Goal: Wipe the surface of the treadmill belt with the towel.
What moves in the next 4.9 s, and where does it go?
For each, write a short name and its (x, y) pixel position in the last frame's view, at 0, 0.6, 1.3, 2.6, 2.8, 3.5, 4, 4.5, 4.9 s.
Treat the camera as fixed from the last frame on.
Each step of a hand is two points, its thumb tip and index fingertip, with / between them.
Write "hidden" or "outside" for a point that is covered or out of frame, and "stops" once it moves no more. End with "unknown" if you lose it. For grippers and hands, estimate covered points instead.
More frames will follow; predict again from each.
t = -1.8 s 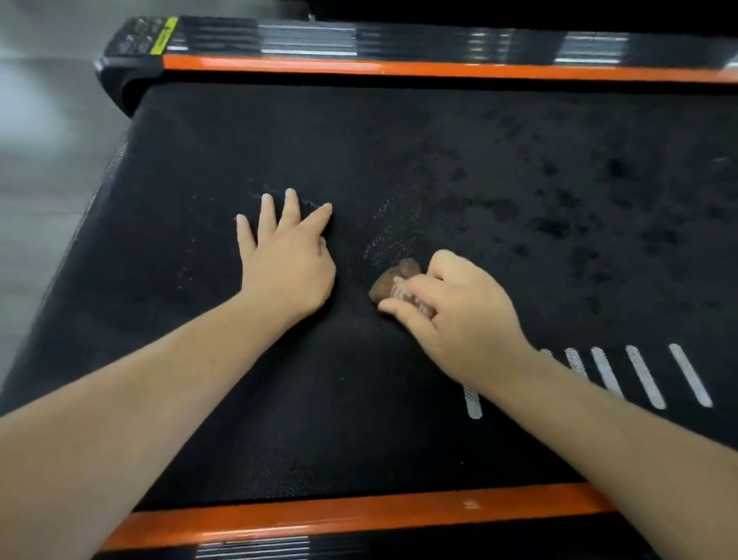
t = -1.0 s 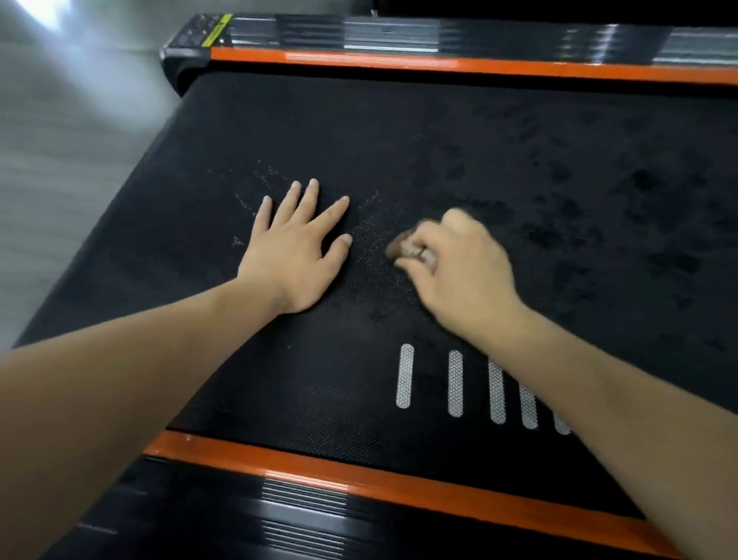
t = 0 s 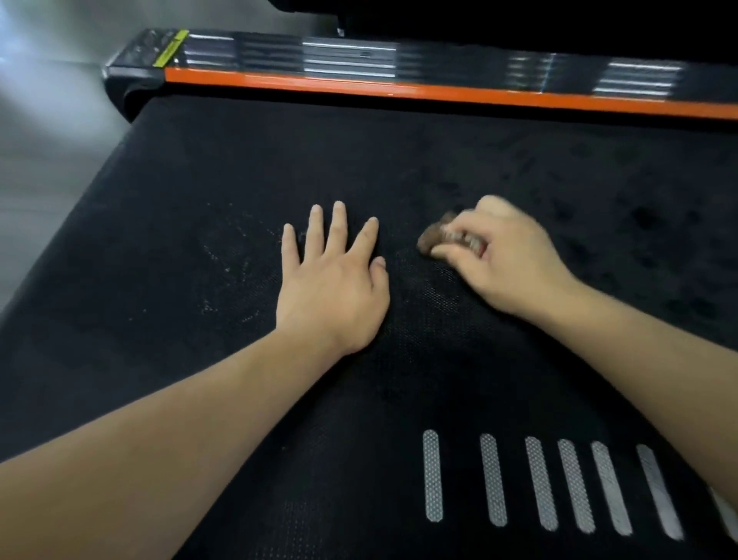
small brown towel: (446, 237) (454, 175) (413, 150) (502, 134) (471, 168) (496, 192) (523, 234) (497, 355) (584, 323)
left hand: (378, 255)/(371, 211) (378, 255)/(371, 211) (377, 255)/(370, 213) (381, 254)/(372, 211) (381, 254)/(372, 211) (378, 254)/(370, 212) (379, 255)/(370, 214) (381, 258)/(371, 215) (444, 264)/(444, 225)
right hand: (439, 244)/(450, 241) (444, 178)/(459, 178) (406, 154)/(419, 154) (494, 130)/(506, 143) (466, 173)/(479, 179) (485, 191)/(502, 204) (508, 234)/(522, 244) (488, 369)/(507, 372) (570, 323)/(594, 342)

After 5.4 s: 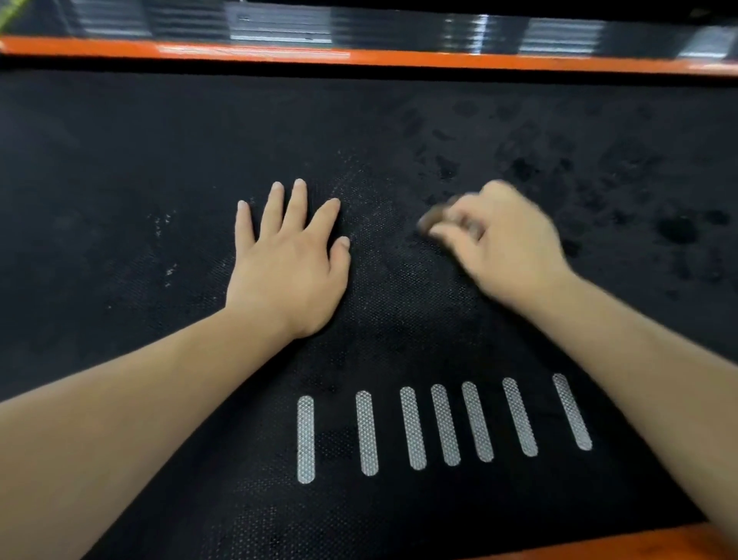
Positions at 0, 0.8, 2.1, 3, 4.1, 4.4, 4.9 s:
small brown towel: (443, 221) (408, 192) (400, 73) (412, 123) (466, 216) (476, 287) (577, 258)
left hand: (340, 232)/(331, 195) (342, 234)/(332, 194) (342, 235)/(330, 197) (344, 232)/(332, 189) (342, 235)/(331, 195) (343, 235)/(333, 195) (400, 245)/(377, 207)
right hand: (433, 220)/(452, 225) (396, 200)/(413, 200) (393, 76)/(404, 83) (405, 123)/(423, 139) (453, 215)/(477, 232) (467, 290)/(485, 309) (571, 257)/(577, 272)

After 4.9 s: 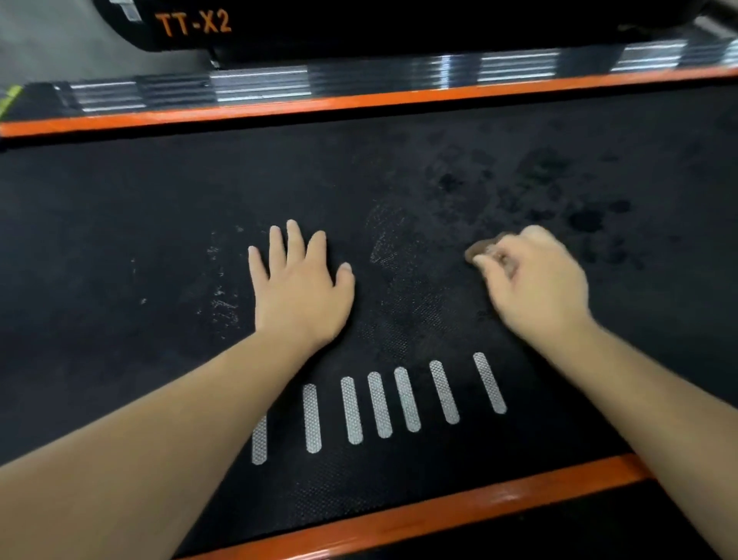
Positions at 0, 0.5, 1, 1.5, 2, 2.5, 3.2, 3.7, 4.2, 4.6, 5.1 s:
small brown towel: (488, 253) (459, 225) (418, 200) (402, 194) (395, 141) (407, 108) (423, 142) (426, 198) (467, 212) (484, 274) (519, 323)
left hand: (340, 259)/(321, 229) (354, 262)/(342, 228) (351, 253)/(346, 226) (392, 226)/(362, 199) (404, 222)/(372, 190) (406, 223)/(372, 189) (408, 224)/(372, 192) (407, 224)/(371, 193) (403, 224)/(371, 195) (403, 225)/(371, 196) (434, 216)/(408, 193)
right hand: (481, 252)/(491, 264) (453, 220)/(464, 228) (412, 207)/(427, 213) (397, 205)/(407, 206) (392, 144)/(400, 144) (405, 107)/(412, 110) (416, 141)/(427, 145) (421, 207)/(430, 206) (462, 216)/(473, 218) (480, 284)/(485, 281) (519, 333)/(519, 326)

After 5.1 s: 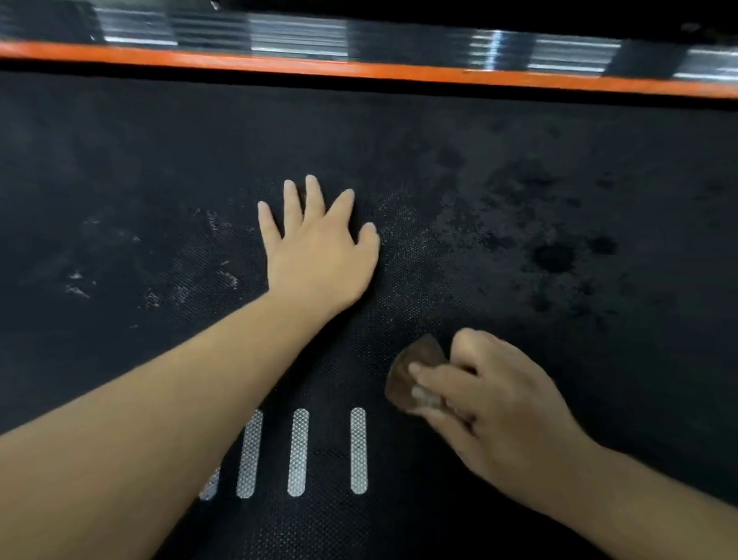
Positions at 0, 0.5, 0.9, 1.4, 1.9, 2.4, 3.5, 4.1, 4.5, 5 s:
small brown towel: (420, 379) (490, 241) (431, 245) (422, 194) (440, 127) (434, 95) (485, 120) (522, 155) (472, 227) (537, 259)
left hand: (364, 223)/(346, 188) (370, 224)/(347, 183) (369, 225)/(351, 183) (371, 224)/(352, 182) (385, 222)/(356, 180) (385, 223)/(355, 179) (384, 223)/(356, 180) (386, 225)/(356, 183) (385, 225)/(355, 183) (386, 228)/(377, 199)
right hand: (412, 394)/(422, 380) (475, 244)/(489, 249) (420, 257)/(434, 255) (414, 199)/(427, 197) (428, 131)/(438, 130) (422, 97)/(434, 99) (472, 121)/(483, 125) (508, 149)/(513, 164) (456, 235)/(478, 249) (520, 257)/(544, 279)

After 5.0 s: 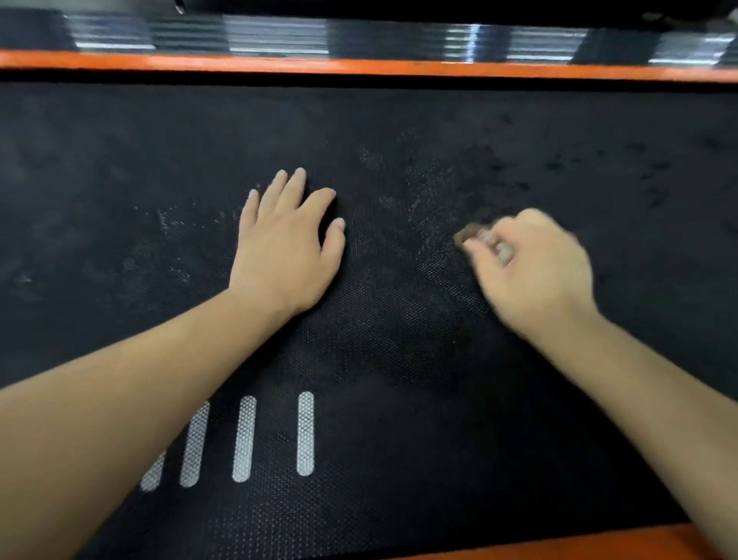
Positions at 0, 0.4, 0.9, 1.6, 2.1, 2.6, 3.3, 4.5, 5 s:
small brown towel: (481, 240) (449, 356) (523, 258) (472, 219) (445, 199) (468, 138) (419, 122) (495, 113) (483, 176)
left hand: (336, 219)/(328, 191) (372, 221)/(354, 201) (398, 229)/(378, 189) (399, 229)/(379, 191) (398, 230)/(378, 192) (401, 228)/(379, 190) stops
right hand: (465, 239)/(489, 259) (438, 377)/(460, 378) (510, 263)/(528, 276) (462, 227)/(474, 226) (437, 208)/(444, 204) (458, 141)/(469, 141) (412, 129)/(419, 125) (486, 108)/(497, 116) (475, 180)/(488, 185)

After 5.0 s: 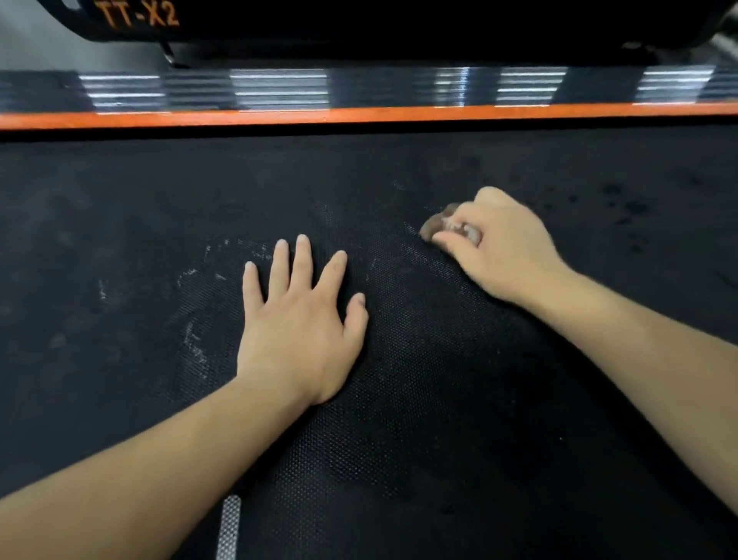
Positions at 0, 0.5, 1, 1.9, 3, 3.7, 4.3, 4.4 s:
small brown towel: (447, 226) (460, 281) (543, 294) (587, 343) (546, 242) (485, 225) (464, 186) (483, 150)
left hand: (358, 291)/(338, 244) (357, 292)/(337, 248) (358, 292)/(337, 247) (424, 312)/(401, 262) (420, 313)/(403, 264) (458, 271)/(422, 238) (473, 270)/(435, 229) (475, 270)/(435, 227)
right hand: (439, 231)/(454, 234) (447, 283)/(468, 293) (533, 283)/(549, 302) (585, 339)/(598, 350) (532, 238)/(545, 249) (481, 229)/(494, 234) (459, 188)/(472, 190) (477, 151)/(488, 155)

